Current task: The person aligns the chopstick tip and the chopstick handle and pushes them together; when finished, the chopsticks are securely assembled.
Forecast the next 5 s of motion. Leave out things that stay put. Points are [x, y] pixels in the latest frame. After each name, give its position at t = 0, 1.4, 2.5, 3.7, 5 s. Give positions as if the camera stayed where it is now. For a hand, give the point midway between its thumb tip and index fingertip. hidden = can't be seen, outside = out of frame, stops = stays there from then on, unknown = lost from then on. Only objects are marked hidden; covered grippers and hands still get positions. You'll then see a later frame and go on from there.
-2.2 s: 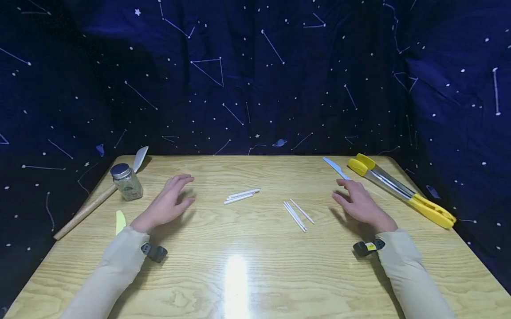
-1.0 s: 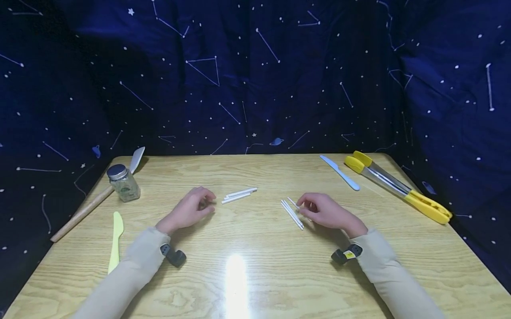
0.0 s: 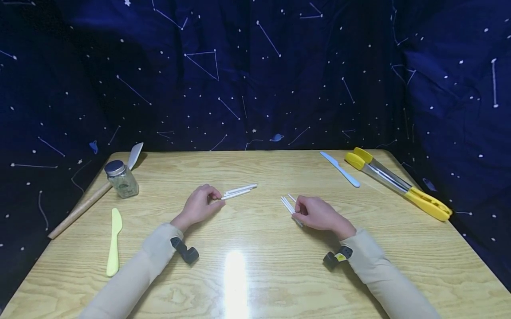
white chopstick handle: [236, 194] [236, 192] [250, 193] [256, 193] [258, 194]
white chopstick tip: [291, 209] [291, 197] [297, 184] [291, 175] [292, 178]
left hand: [228, 201] [226, 199] [241, 202] [246, 201] [247, 204]
right hand: [300, 214] [304, 205] [294, 191] [286, 179] [287, 183]

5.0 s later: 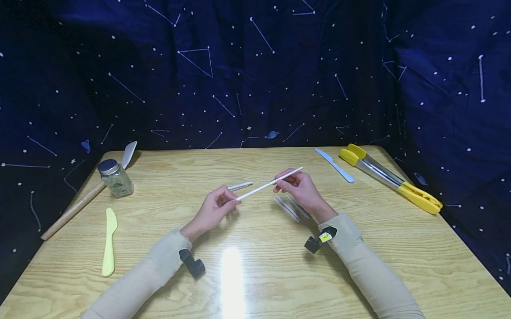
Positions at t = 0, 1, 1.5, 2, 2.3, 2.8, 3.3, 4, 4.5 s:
white chopstick handle: [254, 191] [255, 194] [255, 195] [258, 201] [254, 218] [254, 224] [252, 220] [211, 198] [197, 193]
white chopstick tip: [287, 175] [286, 176] [285, 177] [282, 177] [274, 183] [265, 187] [260, 181] [218, 166] [205, 161]
left hand: [243, 201] [243, 204] [244, 206] [250, 210] [254, 210] [261, 217] [257, 213] [217, 194] [204, 189]
right hand: [282, 180] [280, 183] [279, 184] [278, 187] [273, 192] [267, 196] [269, 195] [280, 188] [287, 187]

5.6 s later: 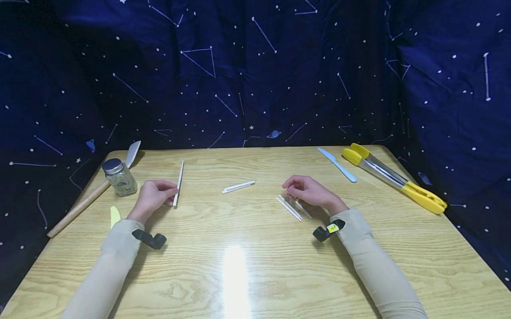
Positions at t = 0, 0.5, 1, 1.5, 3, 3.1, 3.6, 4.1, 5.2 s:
white chopstick tip: [291, 207] [291, 207] [291, 207] [291, 207] [288, 206] [288, 206] [286, 208] [284, 209] [287, 181]
left hand: [184, 188] [179, 191] [179, 190] [181, 184] [232, 189] [234, 189] [235, 190] [232, 188] [238, 188]
right hand: [290, 189] [291, 190] [290, 194] [288, 198] [290, 204] [290, 204] [290, 208] [291, 210] [291, 179]

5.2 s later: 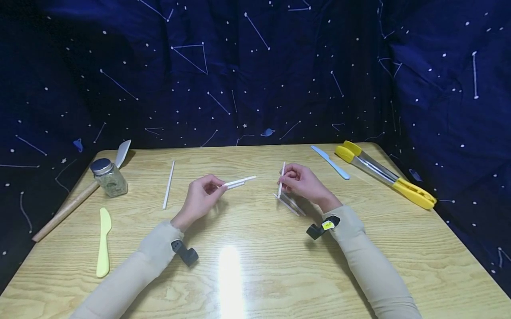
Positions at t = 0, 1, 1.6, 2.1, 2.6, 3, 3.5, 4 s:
white chopstick handle: [240, 181] [244, 181] [246, 183] [248, 186] [249, 187] stops
left hand: [232, 187] [235, 187] [236, 189] [237, 193] [239, 195] stops

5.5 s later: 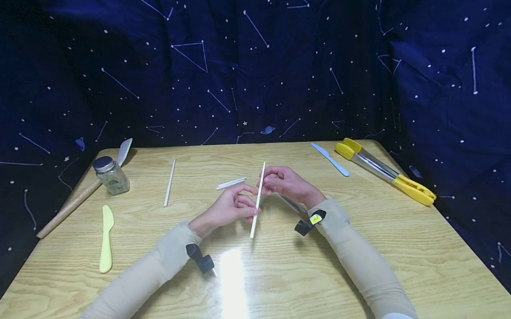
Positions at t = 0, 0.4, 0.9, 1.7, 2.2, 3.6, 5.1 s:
white chopstick handle: [255, 219] [246, 215] [221, 204] [189, 195] [176, 191] [181, 193] [181, 193]
white chopstick tip: [261, 180] [250, 178] [223, 171] [191, 167] [177, 166] [186, 170] [186, 170]
left hand: [263, 203] [253, 199] [228, 190] [195, 184] [182, 183] [193, 184] [227, 190]
right hand: [268, 181] [276, 180] [284, 184] [287, 186] [284, 190] [292, 185] [292, 200]

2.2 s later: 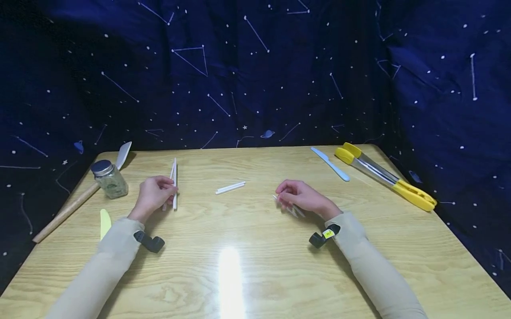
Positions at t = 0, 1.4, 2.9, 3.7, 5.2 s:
white chopstick tip: [176, 169] [185, 174] stops
white chopstick handle: [231, 188] [231, 188] [231, 188] [231, 187] [251, 190]
white chopstick tip: [286, 206] [286, 206] [287, 206] [283, 206] [291, 179]
left hand: [181, 186] [192, 188] [226, 194] [223, 193] [242, 196]
right hand: [283, 194] [291, 189] [292, 204] [293, 208] [293, 178]

